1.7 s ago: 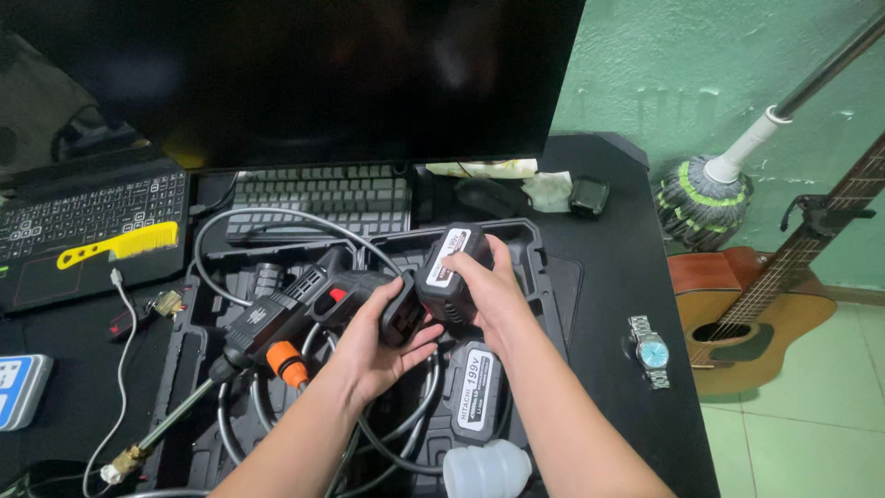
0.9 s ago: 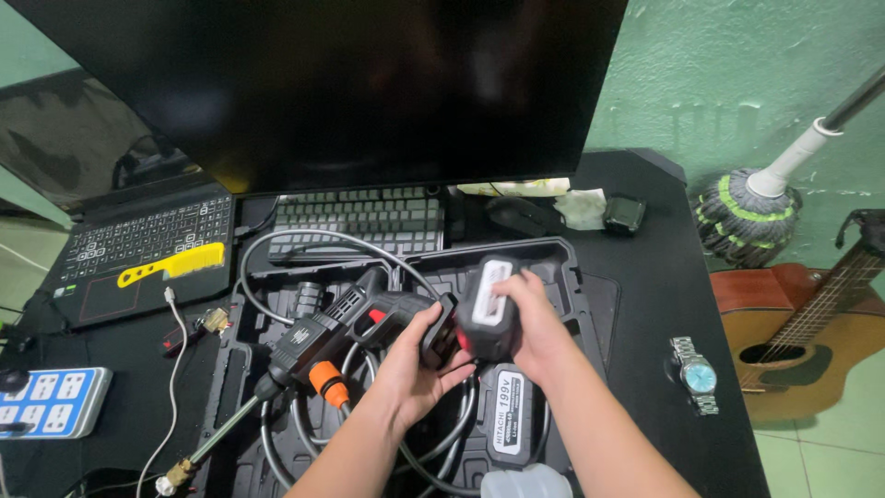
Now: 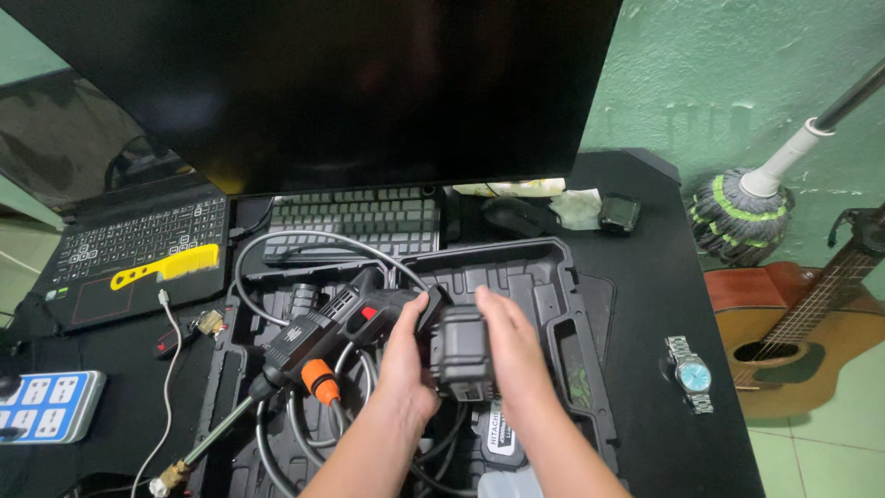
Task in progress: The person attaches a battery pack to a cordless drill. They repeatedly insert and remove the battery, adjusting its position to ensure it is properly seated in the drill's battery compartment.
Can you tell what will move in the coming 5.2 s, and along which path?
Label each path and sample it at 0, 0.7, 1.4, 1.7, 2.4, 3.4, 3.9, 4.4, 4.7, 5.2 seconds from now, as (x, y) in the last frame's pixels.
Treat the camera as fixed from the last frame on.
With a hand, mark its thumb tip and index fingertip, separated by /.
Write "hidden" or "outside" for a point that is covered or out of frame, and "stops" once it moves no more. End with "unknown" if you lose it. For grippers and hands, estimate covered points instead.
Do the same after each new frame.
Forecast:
black battery pack with white label: (463, 351) (494, 323) (472, 313) (474, 318) (468, 323) (470, 326) (465, 335) (470, 349) stops
left hand: (421, 297)/(451, 314) (417, 299)/(443, 312) (418, 308)/(448, 321) (421, 310)/(448, 326) (424, 312)/(453, 328) (427, 309)/(456, 319) (426, 310)/(456, 317) (432, 312)/(462, 316) (437, 316)/(470, 322) (418, 326)/(455, 335)
right hand: (486, 294)/(471, 295) (514, 290)/(520, 268) (483, 282)/(494, 262) (481, 293)/(491, 268) (469, 291)/(475, 279) (470, 295)/(481, 277) (469, 295)/(473, 285) (473, 323)/(488, 305) (478, 322)/(482, 305) (482, 330)/(484, 302)

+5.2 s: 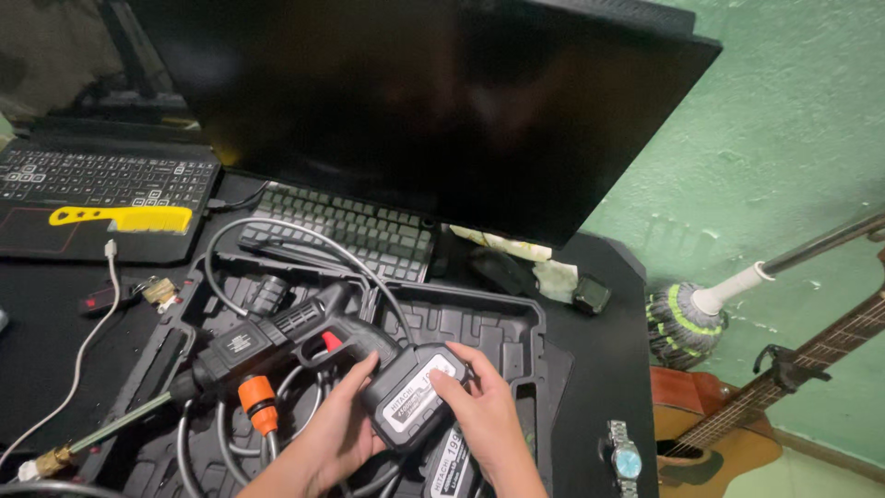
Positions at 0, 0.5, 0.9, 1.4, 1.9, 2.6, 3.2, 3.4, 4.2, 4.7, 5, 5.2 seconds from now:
black cordless drill-style spray gun: (274, 338) (261, 327) (326, 299) (347, 299) (346, 309) stops
black battery pack with white label: (415, 394) (425, 373) (489, 354) (484, 361) (485, 363) hidden hidden hidden hidden hidden hidden hidden
black battery pack with white label: (452, 465) (452, 465) (452, 465) (452, 465) (418, 458) (476, 349) (463, 367) (474, 361) (478, 367) (471, 362) stops
left hand: (371, 356)/(403, 372) (398, 329)/(426, 343) (469, 308)/(490, 330) (461, 416)/(433, 380) (405, 447)/(413, 402) (460, 316)/(484, 334) (438, 329)/(473, 348) (450, 317)/(477, 325) (461, 337)/(472, 332) (467, 371)/(456, 326) (465, 378)/(451, 327) (461, 378)/(448, 327)
right hand: (435, 377)/(442, 348) (440, 360)/(443, 319) (512, 340)/(513, 304) (504, 342)/(507, 318) (512, 394)/(508, 377) (497, 352)/(513, 305) (507, 365)/(498, 324) (528, 347)/(506, 320) (530, 340)/(505, 336) (522, 337)/(503, 335) stops

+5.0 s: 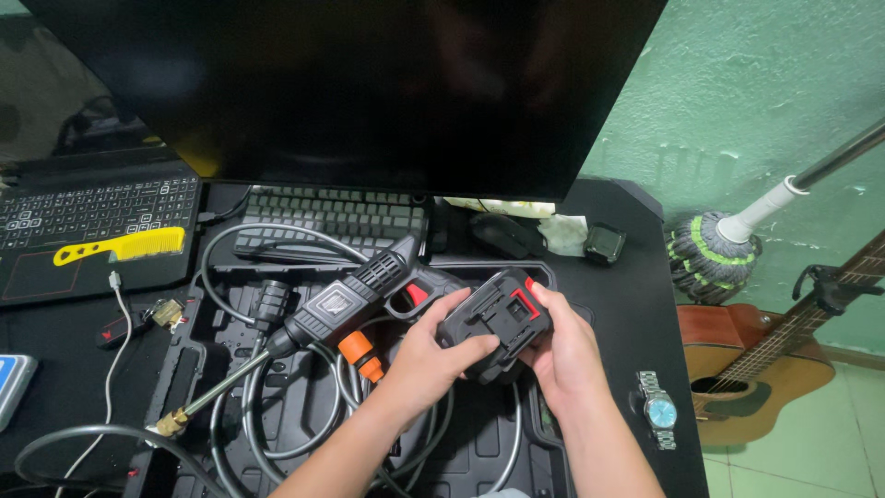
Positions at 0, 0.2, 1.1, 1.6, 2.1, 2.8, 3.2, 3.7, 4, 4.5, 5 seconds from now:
black cordless drill-style spray gun: (358, 293) (358, 293) (358, 293) (358, 293) (358, 293) (358, 293) (358, 293) (358, 293) (358, 293) (357, 294) (328, 299)
black battery pack with white label: hidden hidden hidden hidden hidden hidden hidden hidden (509, 337) (508, 336) (481, 308)
black battery pack with white label: (494, 325) (490, 326) (492, 327) (490, 327) (490, 326) (488, 330) (492, 329) (469, 316) (435, 364) (425, 421) (425, 421)
left hand: (492, 343)/(469, 296) (488, 344)/(466, 296) (459, 340)/(458, 303) (451, 341)/(462, 303) (452, 339)/(453, 305) (464, 343)/(453, 308) (459, 328)/(453, 305) (427, 267)/(440, 267) (421, 303)/(426, 314) (472, 340)/(439, 322) (465, 290)/(474, 308)
right hand: (544, 289)/(522, 294) (541, 290)/(520, 295) (539, 294)/(520, 296) (537, 298)/(520, 297) (537, 294)/(521, 299) (537, 307)/(520, 302) (545, 301)/(521, 300) (511, 325)/(504, 306) (533, 304)/(543, 292) (510, 307)/(527, 291) (486, 247)/(495, 250)

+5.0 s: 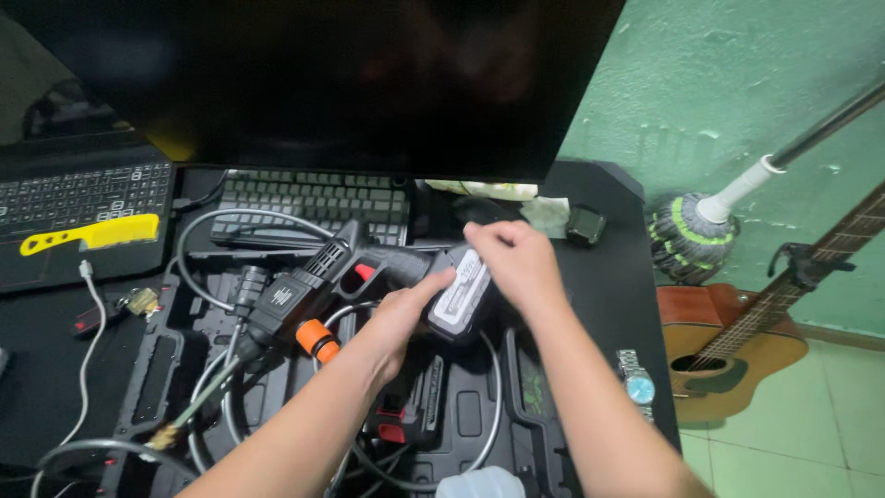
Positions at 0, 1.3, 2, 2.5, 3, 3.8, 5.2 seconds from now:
black cordless drill-style spray gun: (308, 285) (306, 286) (297, 294) (285, 306) (289, 306) (278, 295) (278, 295)
black battery pack with white label: (465, 292) (463, 264) (568, 214) (468, 410) (468, 390) (487, 348) hidden
black battery pack with white label: (412, 401) (412, 401) (412, 401) (412, 401) (412, 401) (389, 384) (403, 373)
left hand: (449, 275)/(459, 293) (428, 242)/(458, 264) (430, 267)/(449, 293) (406, 259)/(428, 291) (430, 289)/(405, 313) (436, 346)/(404, 301) (413, 311)/(450, 320)
right hand: (470, 231)/(479, 235) (503, 164)/(478, 213) (621, 105)/(580, 159) (454, 317)/(461, 349) (446, 275)/(453, 284) (477, 344)/(507, 308) (474, 307)/(467, 301)

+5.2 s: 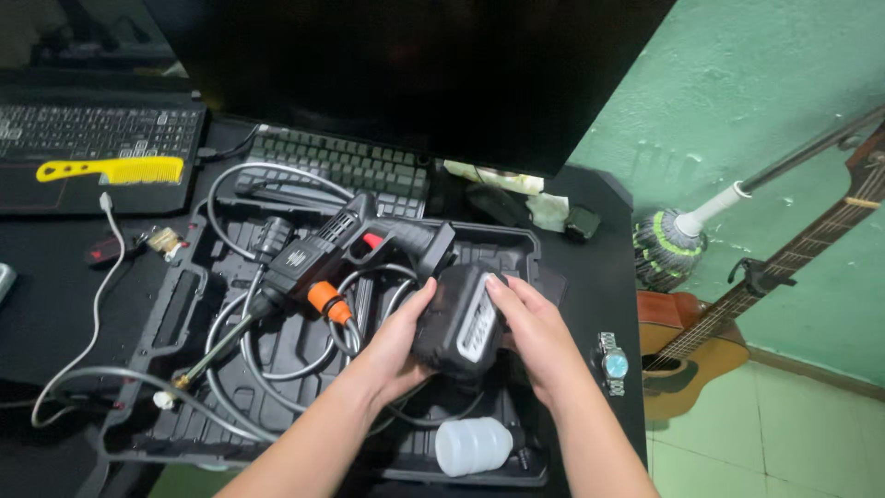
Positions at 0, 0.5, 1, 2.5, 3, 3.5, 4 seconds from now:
black battery pack with white label: (459, 322) (447, 314) (458, 318) (446, 294) (432, 329) stops
left hand: (434, 279)/(465, 291) (436, 265)/(471, 286) (428, 263)/(464, 277) (435, 263)/(418, 246) (408, 292)/(430, 306) (410, 301)/(433, 319) (409, 298)/(433, 319)
right hand: (493, 282)/(481, 277) (468, 300)/(480, 276) (485, 297)/(466, 295) (459, 276)/(450, 280) (469, 301)/(459, 306) (487, 305)/(474, 311) (488, 304)/(475, 311)

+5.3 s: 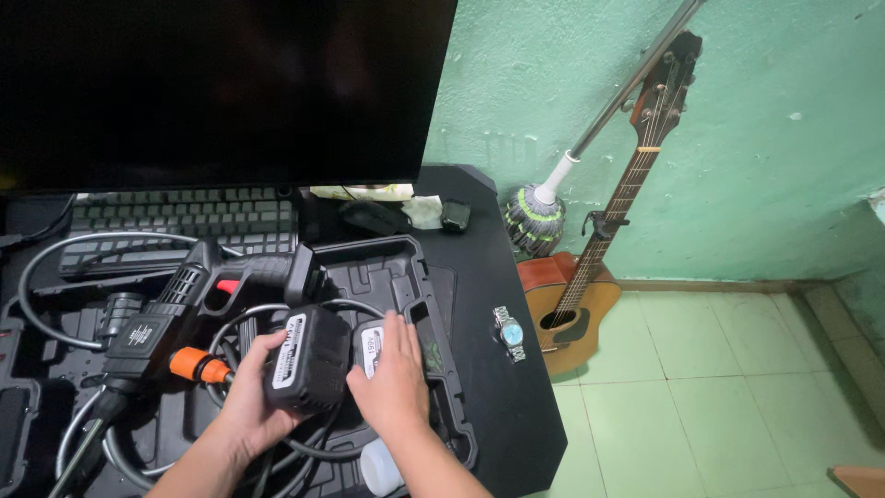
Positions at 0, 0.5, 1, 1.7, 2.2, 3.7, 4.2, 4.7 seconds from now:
black battery pack with white label: (373, 351) (394, 340) (362, 346) (362, 355) (372, 365) (372, 358) (366, 390) (366, 390)
black battery pack with white label: (307, 360) (299, 355) (307, 358) (310, 360) (318, 370) (313, 359) (321, 310) (354, 277)
left hand: (281, 333)/(317, 343) (265, 324)/(324, 334) (287, 329)/(329, 344) (304, 339)/(333, 342) (302, 339)/(337, 348) (286, 323)/(317, 334) (296, 276)/(323, 280) (272, 279)/(282, 289)
right hand: (356, 368)/(397, 312) (417, 327)/(430, 306) (388, 316)/(371, 308) (389, 326)/(371, 331) (385, 343)/(378, 334) (358, 349)/(401, 326) (354, 296)/(368, 279) (330, 290)/(392, 246)

